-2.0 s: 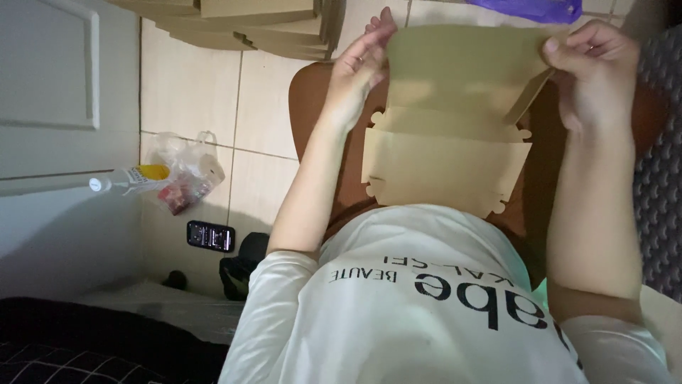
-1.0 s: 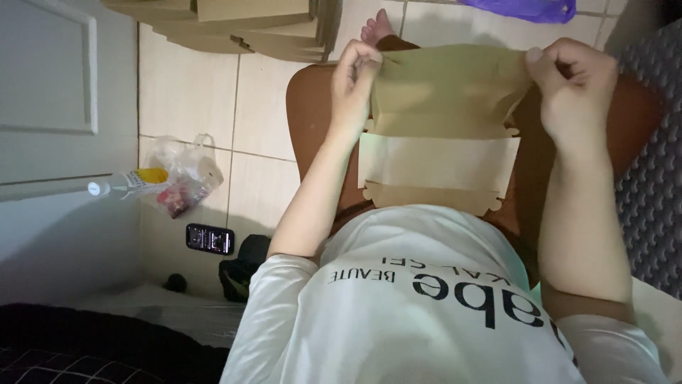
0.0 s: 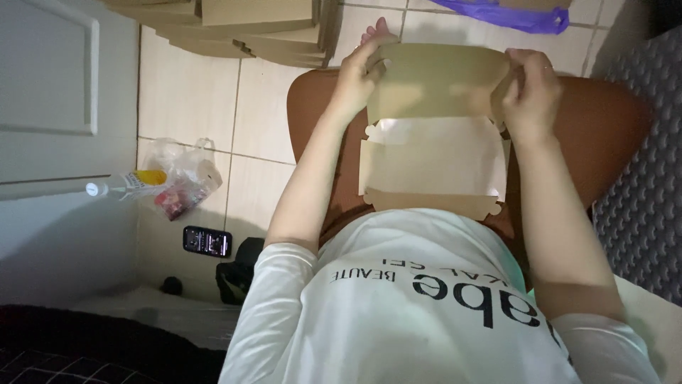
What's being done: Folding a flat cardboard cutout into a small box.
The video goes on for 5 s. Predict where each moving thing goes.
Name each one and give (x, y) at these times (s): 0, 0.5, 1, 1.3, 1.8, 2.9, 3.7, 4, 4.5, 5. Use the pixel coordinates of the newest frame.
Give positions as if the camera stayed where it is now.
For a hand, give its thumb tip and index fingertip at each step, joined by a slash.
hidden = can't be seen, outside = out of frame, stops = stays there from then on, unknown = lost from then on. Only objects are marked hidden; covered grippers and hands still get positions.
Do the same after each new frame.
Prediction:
left hand: (383, 70)/(393, 42) (379, 72)/(391, 67) (373, 77)/(386, 67) (393, 89)/(401, 46) (418, 54)/(404, 51) (359, 37)/(371, 46) (372, 72)/(386, 47) (377, 56)/(388, 45) (372, 46)/(387, 49) (401, 69)/(400, 61)
right hand: (520, 74)/(515, 54) (490, 57)/(510, 30) (444, 53)/(462, 66) (447, 55)/(474, 60) (458, 53)/(476, 56) (497, 30)/(506, 48) (497, 33)/(507, 53) (498, 33)/(502, 53) (490, 44)/(504, 63) (491, 46)/(505, 65)

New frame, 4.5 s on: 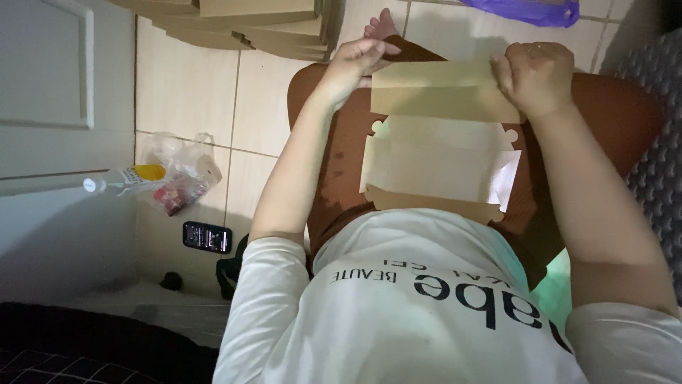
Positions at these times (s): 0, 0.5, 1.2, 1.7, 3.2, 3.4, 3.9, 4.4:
brown cardboard box cutout: (442, 133) (443, 135) (440, 136) (438, 138) (447, 127) (448, 122) (433, 98) (464, 81)
left hand: (381, 48)/(396, 52) (410, 73)/(409, 64) (397, 71)/(401, 70) (424, 77)/(423, 74) (404, 79)/(404, 82) (392, 79)/(384, 55) (343, 56)/(342, 48) (333, 81)/(332, 69)
right hand: (501, 50)/(515, 70) (502, 52)/(515, 72) (492, 58)/(509, 79) (470, 77)/(469, 68) (496, 66)/(501, 46) (533, 56)/(533, 52) (539, 107)/(591, 62) (571, 126)/(560, 137)

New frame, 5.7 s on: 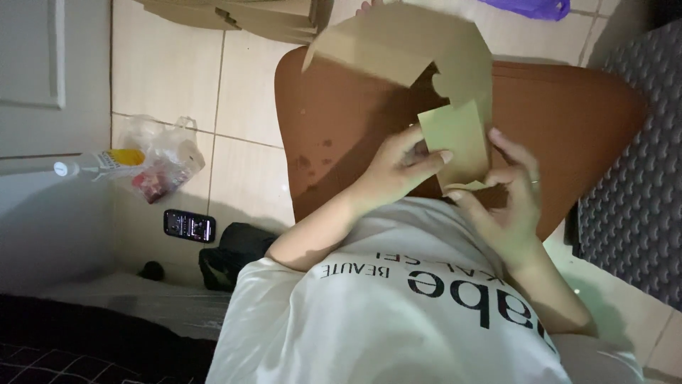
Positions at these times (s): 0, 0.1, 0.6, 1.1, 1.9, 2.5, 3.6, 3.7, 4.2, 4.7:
brown cardboard box cutout: (442, 91) (445, 97) (446, 112) (436, 112) (438, 99) (439, 148) (446, 142) (447, 142) (447, 147) (433, 147)
left hand: (448, 158)/(454, 130) (447, 163)/(454, 136) (448, 172)/(454, 150) (441, 164)/(447, 137) (439, 184)/(449, 162) (444, 180)/(451, 174) (438, 160)/(427, 174) (440, 162)/(429, 175) (444, 166)/(458, 157) (436, 185)/(447, 158)
right hand: (449, 190)/(489, 187) (457, 186)/(495, 192) (474, 182)/(506, 188) (482, 188)/(505, 171) (470, 193)/(513, 152) (468, 176)/(461, 168) (470, 178)/(471, 150) (466, 178)/(469, 152) (472, 185)/(514, 151) (479, 187)/(524, 145)

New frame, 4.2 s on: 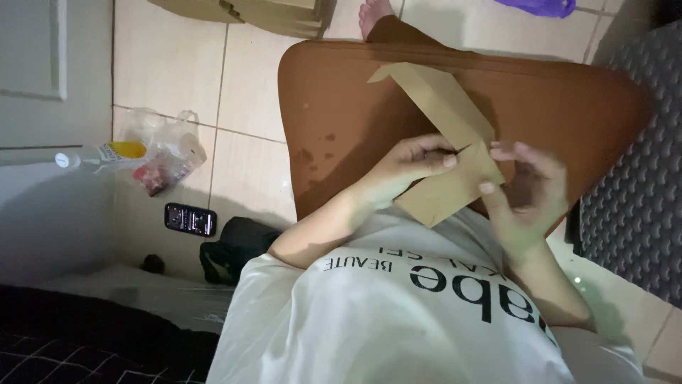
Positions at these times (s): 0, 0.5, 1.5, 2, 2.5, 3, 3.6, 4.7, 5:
brown cardboard box cutout: (453, 144) (438, 144) (500, 88) (458, 121) (449, 128) (439, 134) (437, 140) (444, 174) (449, 180)
left hand: (449, 163)/(463, 154) (441, 182)/(452, 155) (457, 169)/(467, 133) (464, 157)/(473, 159) (474, 163)/(482, 168) (471, 167)/(474, 172) (471, 165)/(473, 170) (459, 167)/(484, 151) (466, 169)/(490, 152)
right hand: (478, 183)/(521, 149) (484, 185)/(533, 143) (497, 174)/(521, 166) (481, 180)/(522, 170) (498, 176)/(470, 183) (494, 183)/(494, 176) (497, 179)/(491, 171) (492, 179)/(507, 160) (498, 179)/(545, 173)

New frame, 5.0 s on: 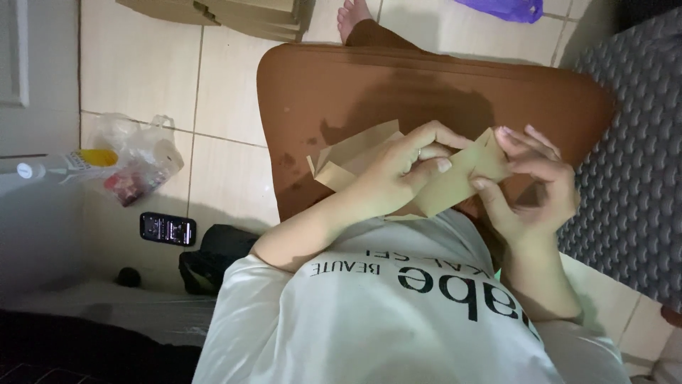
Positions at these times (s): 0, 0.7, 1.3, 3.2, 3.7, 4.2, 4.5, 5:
brown cardboard box cutout: (426, 176) (457, 140) (467, 136) (436, 137) (412, 134) (425, 117) (408, 127) (392, 136)
left hand: (442, 165)/(463, 147) (430, 150)/(439, 127) (435, 164)/(443, 135) (451, 187)/(479, 181) (393, 173)/(408, 171) (373, 156)/(378, 151) (349, 161)/(373, 140) (436, 146)/(435, 135)
right hand: (473, 173)/(516, 166) (438, 198)/(461, 199) (464, 186)/(479, 205) unknown

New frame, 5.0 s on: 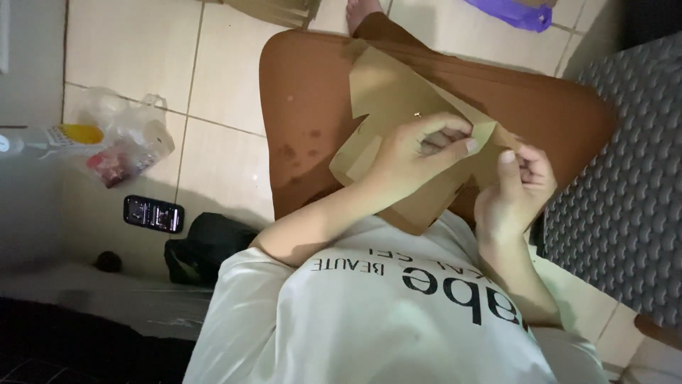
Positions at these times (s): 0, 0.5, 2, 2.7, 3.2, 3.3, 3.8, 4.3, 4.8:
brown cardboard box cutout: (421, 133) (399, 137) (396, 143) (491, 152) (467, 159) (466, 157) (445, 148) (456, 159) (452, 157)
left hand: (468, 149)/(468, 138) (462, 150)/(466, 146) (450, 159)/(464, 149) (403, 127)/(382, 71) (406, 119)/(406, 99) (398, 111)/(400, 98) (386, 106)/(398, 107) (417, 128)/(430, 128) (425, 130)/(435, 131)
right hand: (503, 149)/(513, 148) (498, 142)/(490, 152) (465, 153)/(471, 153) (591, 138)/(646, 119) (556, 146)/(589, 122) (555, 142)/(585, 119) (543, 134)/(553, 127) (466, 132)/(474, 128) (446, 139)/(456, 140)

